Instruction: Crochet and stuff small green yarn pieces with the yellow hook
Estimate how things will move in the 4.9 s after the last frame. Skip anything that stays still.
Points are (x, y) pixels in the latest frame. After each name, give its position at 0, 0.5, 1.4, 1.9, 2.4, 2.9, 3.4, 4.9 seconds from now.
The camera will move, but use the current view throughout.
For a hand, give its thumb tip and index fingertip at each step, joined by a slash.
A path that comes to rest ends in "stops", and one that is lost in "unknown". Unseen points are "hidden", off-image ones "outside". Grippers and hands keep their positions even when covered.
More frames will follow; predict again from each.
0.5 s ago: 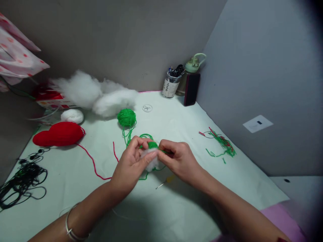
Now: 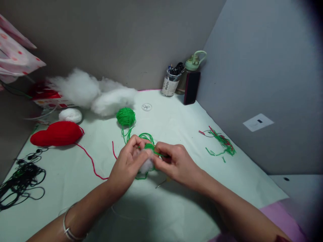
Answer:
small green crochet piece: (150, 147) (149, 145) (144, 150) (147, 146) (151, 146) (148, 148) (151, 142) (153, 139)
small tuft of white stuffing: (146, 162) (147, 160) (143, 162) (145, 158) (148, 158) (145, 162) (146, 155) (147, 150)
left hand: (150, 147)/(144, 151) (153, 148)/(143, 147) (149, 149)/(139, 148) (148, 145)/(145, 141) (149, 146)/(145, 144) (150, 147)/(143, 146) (148, 142)/(149, 142) (144, 140)/(150, 138)
right hand: (153, 157)/(163, 164) (155, 154)/(162, 162) (150, 160)/(150, 169) (158, 150)/(162, 147) (153, 150)/(162, 157) (152, 154)/(157, 164) (151, 147)/(164, 156) (154, 144)/(164, 155)

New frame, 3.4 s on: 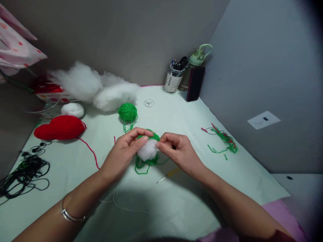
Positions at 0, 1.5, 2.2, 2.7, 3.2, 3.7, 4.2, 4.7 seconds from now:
small green crochet piece: (153, 138) (155, 135) (148, 142) (151, 143) (154, 141) (148, 146) (152, 140) (148, 141)
small tuft of white stuffing: (148, 150) (149, 145) (147, 154) (151, 158) (153, 154) (147, 161) (158, 148) (151, 150)
left hand: (150, 137)/(151, 137) (146, 135)/(152, 133) (148, 144)/(145, 139) (155, 145)/(148, 138) (152, 141)/(149, 141) (153, 146)/(146, 143) (156, 145)/(153, 137) (153, 145)/(148, 138)
right hand: (154, 143)/(166, 152) (156, 139)/(166, 151) (151, 150)/(157, 159) (157, 150)/(161, 157) (158, 148)/(165, 153) (153, 156)/(157, 163) (158, 142)/(162, 150) (151, 146)/(161, 156)

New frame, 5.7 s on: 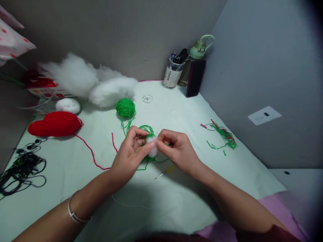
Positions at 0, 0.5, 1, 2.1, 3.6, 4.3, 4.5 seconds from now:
small green crochet piece: (150, 138) (146, 140) (146, 141) (142, 139) (142, 166) (141, 176) (139, 176)
small tuft of white stuffing: (152, 148) (146, 150) (147, 152) (143, 146) (146, 173) (143, 182) (143, 185)
left hand: (154, 141)/(147, 138) (149, 142)/(142, 138) (150, 141)/(144, 138) (146, 138)/(139, 136) (149, 166)/(137, 163) (143, 180)/(138, 169) (146, 181)/(136, 169)
right hand: (154, 142)/(162, 150) (148, 144)/(155, 156) (152, 147)/(155, 156) (148, 146)/(149, 153) (147, 173)/(150, 182) (142, 181)/(153, 184) (142, 183)/(150, 184)

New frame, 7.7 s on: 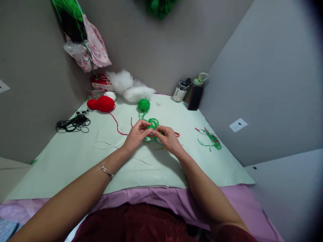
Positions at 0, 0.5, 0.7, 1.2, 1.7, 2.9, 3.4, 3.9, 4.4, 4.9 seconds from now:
small green crochet piece: (151, 128) (149, 130) (152, 129) (148, 131) (148, 129) (144, 123) (146, 127) (146, 127) (147, 127) (148, 129)
yellow crochet hook: (164, 149) (164, 149) (164, 149) (164, 149) (164, 149) (169, 149) (162, 143) (162, 143) (159, 142) (161, 140)
right hand: (150, 130)/(156, 138) (150, 132)/(154, 137) (152, 130)/(157, 136) (149, 134)/(152, 139) (150, 132)/(151, 138) (162, 145)/(161, 146) (153, 135)/(148, 137) (151, 133)/(151, 136) (152, 134)/(147, 140) (153, 131)/(152, 137)

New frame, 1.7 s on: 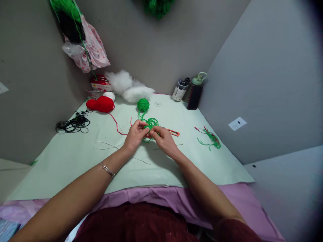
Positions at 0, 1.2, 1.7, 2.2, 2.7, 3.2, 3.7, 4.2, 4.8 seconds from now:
small green crochet piece: (148, 128) (144, 123) (146, 126) stops
yellow crochet hook: (159, 149) (168, 148) (162, 142) (162, 142) (159, 141) (161, 139) (155, 138) (165, 136) (160, 142)
right hand: (150, 131)/(151, 137) (162, 144)/(161, 145) (153, 134)/(148, 136) (151, 133)/(151, 135) (152, 133)/(147, 139) (153, 131)/(152, 137) (149, 134)/(149, 140) (157, 126)/(154, 132) (151, 132)/(150, 138)

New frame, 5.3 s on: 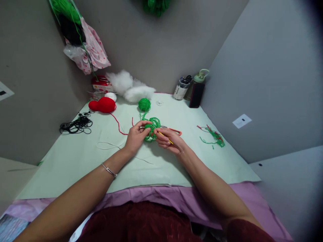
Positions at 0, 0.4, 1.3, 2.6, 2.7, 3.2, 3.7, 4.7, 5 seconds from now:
small green crochet piece: (148, 127) (148, 126) (144, 122) (149, 127) (148, 128) (147, 129) (148, 128) (141, 116) (142, 122)
yellow crochet hook: (165, 137) (164, 138) (160, 150) (159, 141) (159, 141) (162, 142) (156, 137) (164, 147) (164, 147)
left hand: (152, 128)/(151, 124) (152, 128)/(151, 123) (146, 124)/(142, 120) (152, 128)/(153, 124) (152, 129)/(153, 125) (151, 131)/(152, 126) (153, 128)/(154, 128) (142, 119)/(142, 113) (145, 122)/(141, 118)
right hand: (155, 129)/(155, 134) (154, 130)/(154, 135) (149, 141)/(149, 149) (153, 131)/(153, 137) (152, 133)/(152, 139) (153, 133)/(153, 139) (152, 133)/(152, 139) (161, 139)/(158, 134) (142, 126)/(147, 132)

